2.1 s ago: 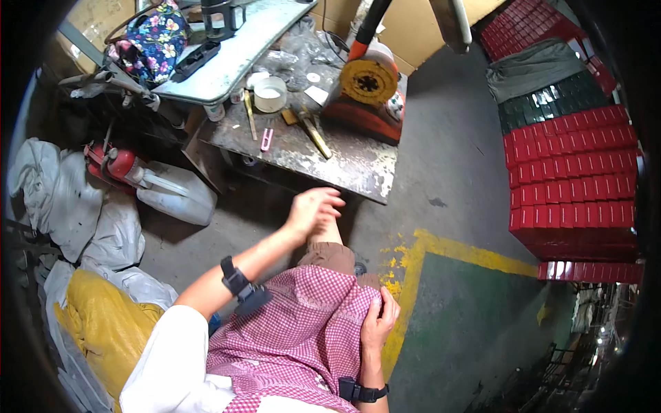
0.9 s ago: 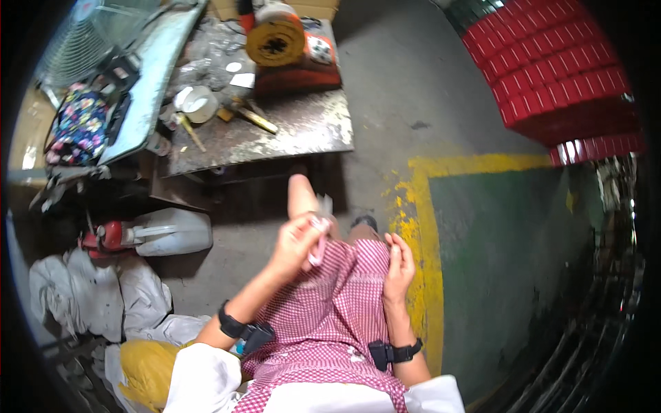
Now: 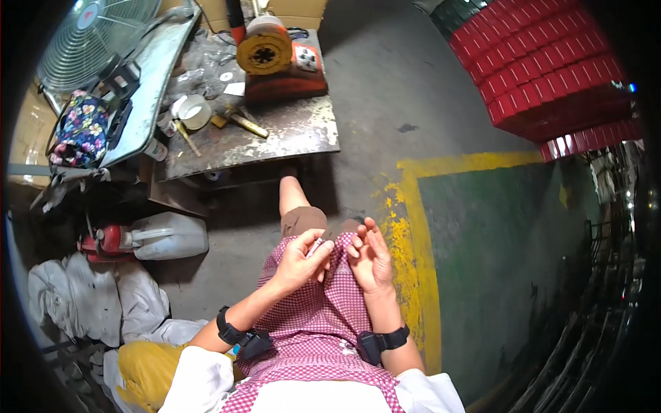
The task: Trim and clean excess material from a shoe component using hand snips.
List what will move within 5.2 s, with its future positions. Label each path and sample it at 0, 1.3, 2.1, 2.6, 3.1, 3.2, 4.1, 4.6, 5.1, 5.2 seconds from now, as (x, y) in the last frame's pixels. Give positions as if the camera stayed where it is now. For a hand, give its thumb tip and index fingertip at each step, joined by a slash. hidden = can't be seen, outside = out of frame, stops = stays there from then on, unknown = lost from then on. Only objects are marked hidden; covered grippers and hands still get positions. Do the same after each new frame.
pink-handled thread snips: (319, 244) (336, 249) (339, 246) stops
left hand: (329, 244)/(333, 239) (343, 248)/(345, 228) (347, 247)/(348, 227) stops
right hand: (373, 234)/(369, 221) (362, 235)/(371, 208) (366, 231)/(389, 214) (365, 232)/(388, 210) stops

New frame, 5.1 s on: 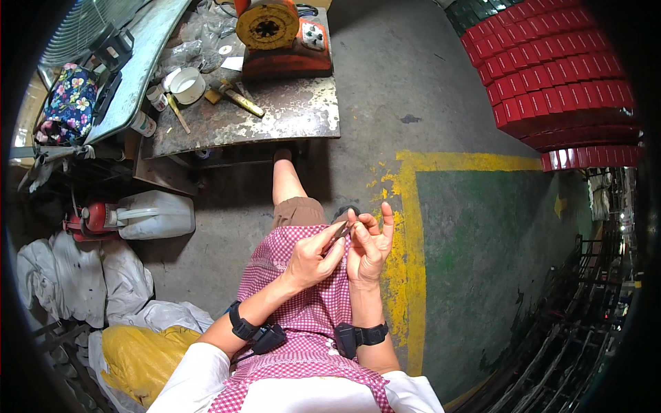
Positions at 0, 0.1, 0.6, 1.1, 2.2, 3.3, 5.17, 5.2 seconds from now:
pink-handled thread snips: (334, 240) (333, 240) (325, 236) (323, 236) (332, 241) (331, 239) (362, 249) (362, 253)
left hand: (342, 239)/(344, 219) (342, 238)/(343, 218) (337, 238)/(334, 220) (336, 236)/(336, 225) (341, 239)/(346, 219) (342, 238)/(345, 218) (319, 240)/(323, 215) (319, 240)/(325, 219)
right hand: (360, 227)/(384, 203) (360, 227)/(383, 203) (356, 229)/(381, 202) (367, 230)/(375, 211) (361, 227)/(373, 209) (357, 229)/(369, 208) (368, 232)/(351, 233) (372, 232)/(356, 232)

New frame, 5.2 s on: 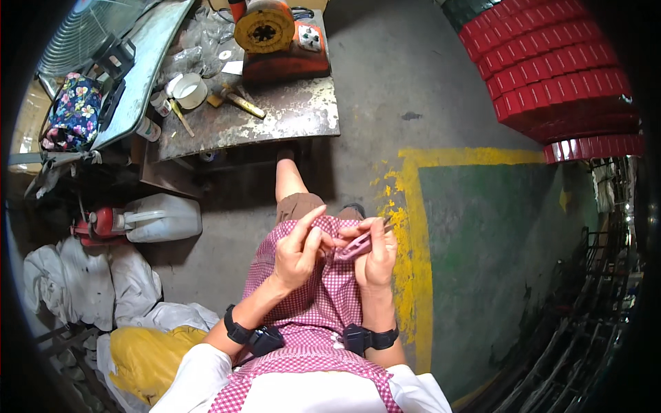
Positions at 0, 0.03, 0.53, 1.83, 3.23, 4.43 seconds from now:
pink-handled thread snips: (364, 242) (363, 246) (372, 239) (365, 244) (381, 229) hidden
left hand: (320, 233)/(324, 209) (321, 233)/(326, 213) (328, 236)/(333, 228) (331, 243)/(331, 235) (346, 225)/(338, 215) (371, 206)/(363, 190)
right hand: (369, 224)/(352, 226) (373, 224)/(357, 225) (346, 242)/(356, 219) (342, 240)/(351, 219) (366, 227)/(371, 215) (372, 221)/(376, 211)

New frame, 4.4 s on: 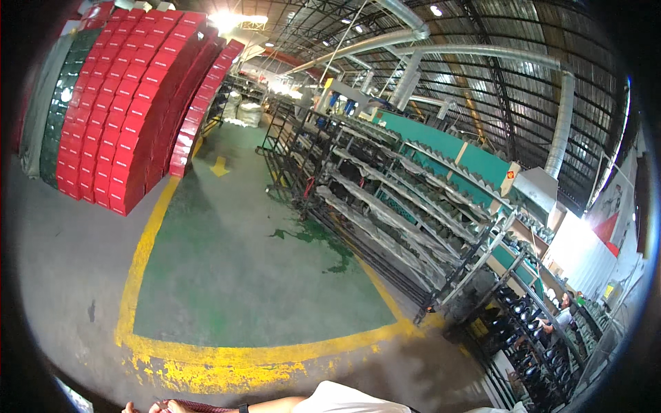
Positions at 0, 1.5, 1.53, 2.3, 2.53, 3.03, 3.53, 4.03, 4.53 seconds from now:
right hand: outside/(147, 410) outside outside outside outside outside outside outside outside

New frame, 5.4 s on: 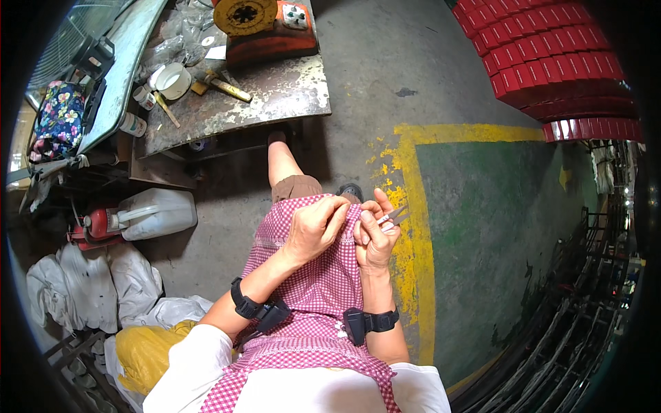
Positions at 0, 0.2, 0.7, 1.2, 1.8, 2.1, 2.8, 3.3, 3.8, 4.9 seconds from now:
left hand: (344, 207)/(345, 201) (350, 212)/(349, 202) (352, 216)/(351, 207) (349, 214)/(349, 206) (346, 213)/(340, 211) (344, 211)/(338, 210) (345, 210)/(346, 205) (348, 212)/(349, 203) (348, 211)/(348, 202) (337, 206)/(332, 214)
right hand: (366, 213)/(377, 190) (362, 214)/(375, 191) (363, 214)/(373, 191) (359, 214)/(369, 193) (352, 216)/(362, 200) (355, 216)/(363, 200) (370, 210)/(375, 194) (368, 210)/(372, 195) (364, 211)/(369, 196) (372, 207)/(363, 196)

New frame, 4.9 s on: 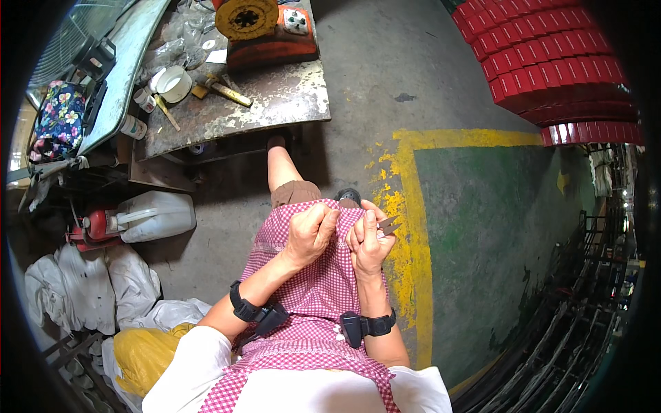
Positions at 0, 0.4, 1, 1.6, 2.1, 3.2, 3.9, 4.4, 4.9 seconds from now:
pink-handled thread snips: (379, 229) (373, 233) (341, 270) (335, 276) (315, 270) (318, 271) (318, 272) (319, 271) (411, 250)
left hand: (337, 212)/(331, 220) (334, 211)/(338, 207) (282, 187)/(328, 183) (281, 192)/(321, 184) (304, 208)/(342, 200) (316, 218)/(343, 206) (318, 219)/(342, 207) (317, 219)/(343, 211) (316, 218)/(334, 200)
right hand: (371, 213)/(362, 202) (364, 221)/(354, 229) (340, 247)/(334, 228) (329, 258)/(322, 238) (322, 253)/(309, 232) (326, 254)/(308, 236) (326, 256)/(311, 236) (328, 257)/(312, 236) (404, 235)/(415, 212)

